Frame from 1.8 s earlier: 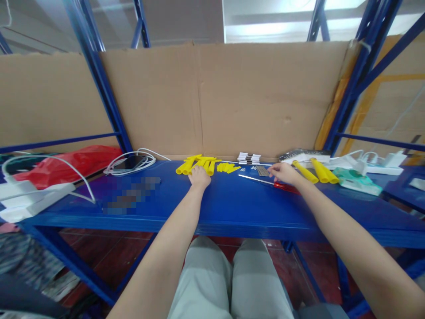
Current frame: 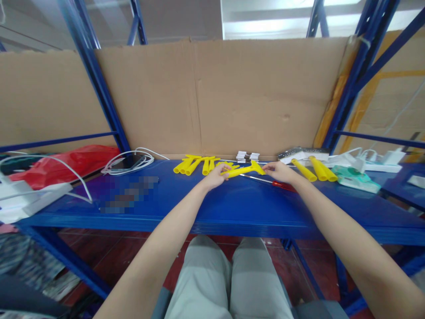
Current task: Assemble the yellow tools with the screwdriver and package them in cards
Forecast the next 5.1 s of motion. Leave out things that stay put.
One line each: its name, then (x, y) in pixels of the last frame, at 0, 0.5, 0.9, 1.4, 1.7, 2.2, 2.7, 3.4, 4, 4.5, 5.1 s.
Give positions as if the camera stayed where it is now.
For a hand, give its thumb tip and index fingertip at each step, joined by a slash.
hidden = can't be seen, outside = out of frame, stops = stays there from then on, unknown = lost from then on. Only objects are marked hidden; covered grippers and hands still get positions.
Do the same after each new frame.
yellow scraper handle: (240, 171) (237, 172) (230, 176) (227, 178) (227, 178) stops
metal scraper blade: hidden hidden hidden hidden hidden hidden hidden (265, 169) (241, 171) (240, 175) (240, 175)
left hand: (228, 175)/(231, 170) (232, 179)/(236, 168) (230, 179)/(236, 170) (229, 179)/(236, 174) (228, 180)/(233, 176) (230, 179)/(234, 175) (230, 179)/(234, 175) (229, 179)/(233, 174) (228, 182)/(232, 173) (228, 181)/(232, 171) (230, 184)/(232, 171)
right hand: (265, 171)/(260, 171) (261, 170)/(258, 172) (249, 176)/(244, 175) (255, 173)/(249, 172) (270, 169)/(265, 169) (265, 173)/(267, 175) unknown

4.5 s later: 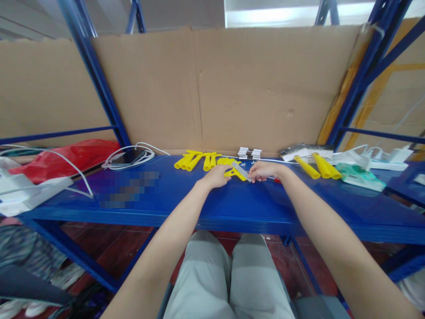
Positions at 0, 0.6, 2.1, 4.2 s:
yellow scraper handle: (227, 175) (228, 177) (225, 178) (210, 182)
metal scraper blade: (241, 171) (241, 171) (241, 170) (236, 179)
left hand: (229, 177)/(233, 167) (231, 180)/(233, 167) (231, 177)/(241, 170) (226, 179)/(235, 177)
right hand: (248, 179)/(251, 181) (244, 180)/(251, 180) (240, 176)/(248, 176) (230, 170)/(227, 168)

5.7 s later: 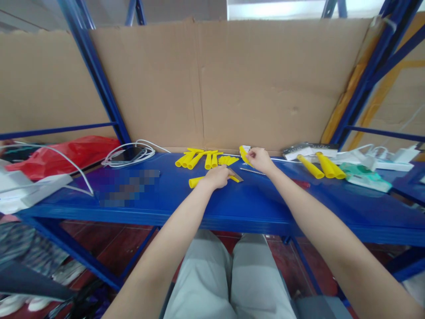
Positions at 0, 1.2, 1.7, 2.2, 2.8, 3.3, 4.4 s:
yellow clamp plate: (244, 155) (243, 167) (237, 171) (236, 172) (235, 173) (242, 169) (240, 165)
left hand: (229, 176)/(237, 176) (230, 175)/(234, 174) (230, 175)/(231, 170) (230, 175)/(231, 170) (230, 175)/(233, 175) (235, 170)/(238, 171) (233, 168)/(238, 167)
right hand: (247, 155)/(245, 156) (243, 164)/(247, 165) (236, 169)/(241, 166) (235, 170)/(238, 168) (237, 167)/(239, 170) (239, 163)/(241, 167) (240, 173)/(235, 168)

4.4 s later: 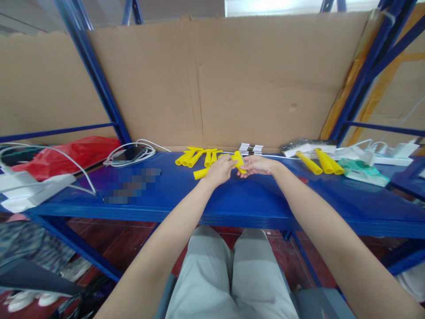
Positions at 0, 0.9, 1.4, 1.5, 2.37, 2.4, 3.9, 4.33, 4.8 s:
yellow clamp plate: (239, 162) (240, 169) (242, 173) (242, 173) (240, 172) (240, 173) (241, 174) stops
left hand: (232, 166)/(237, 165) (234, 171)/(241, 169) (235, 174)/(241, 173) (236, 174)/(242, 173) (233, 174)/(239, 171) (233, 174)/(238, 171) (234, 175)/(240, 174) stops
right hand: (238, 170)/(234, 165) (238, 166)/(239, 165) (237, 161)/(238, 160) (236, 162)/(238, 161) (253, 160)/(247, 159) (252, 161)/(246, 160) (244, 162)/(240, 164) (242, 165)/(240, 166) (241, 166)/(240, 165)

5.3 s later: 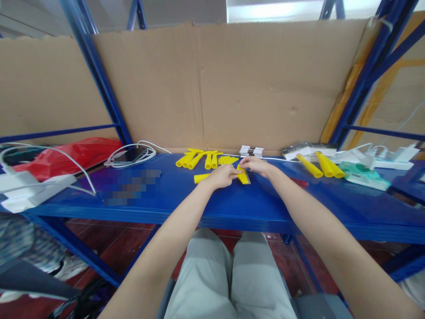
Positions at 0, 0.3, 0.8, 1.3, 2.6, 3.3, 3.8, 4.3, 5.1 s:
yellow scraper handle: (216, 177) (216, 177) (216, 177) (216, 177) (208, 175) (214, 167) (220, 178) (219, 180) (216, 183)
yellow clamp plate: (243, 175) (243, 176) (243, 176) (243, 175) (234, 159) hidden hidden hidden hidden
left hand: (237, 176)/(243, 175) (236, 176)/(243, 176) (236, 175)/(243, 176) (236, 175)/(243, 176) (227, 163)/(232, 155) (217, 145)/(216, 148) (235, 164)/(236, 162) unknown
right hand: (241, 168)/(240, 166) (239, 168)/(240, 166) (240, 168)/(238, 166) (240, 166)/(239, 163) (250, 157)/(249, 154) (262, 164)/(257, 163) (260, 164)/(256, 164) stops

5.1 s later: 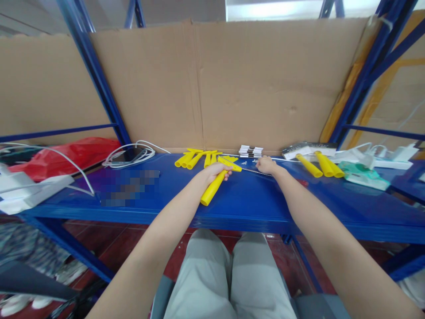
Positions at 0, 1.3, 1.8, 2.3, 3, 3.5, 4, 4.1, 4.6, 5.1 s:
right hand: (258, 165)/(255, 167) (238, 168)/(238, 169) (237, 167)/(239, 164) (236, 169)/(239, 163) (235, 167)/(238, 163) (236, 166)/(238, 164) (235, 167)/(237, 164) (235, 167)/(237, 164) (237, 162)/(239, 162) (261, 168)/(264, 169)

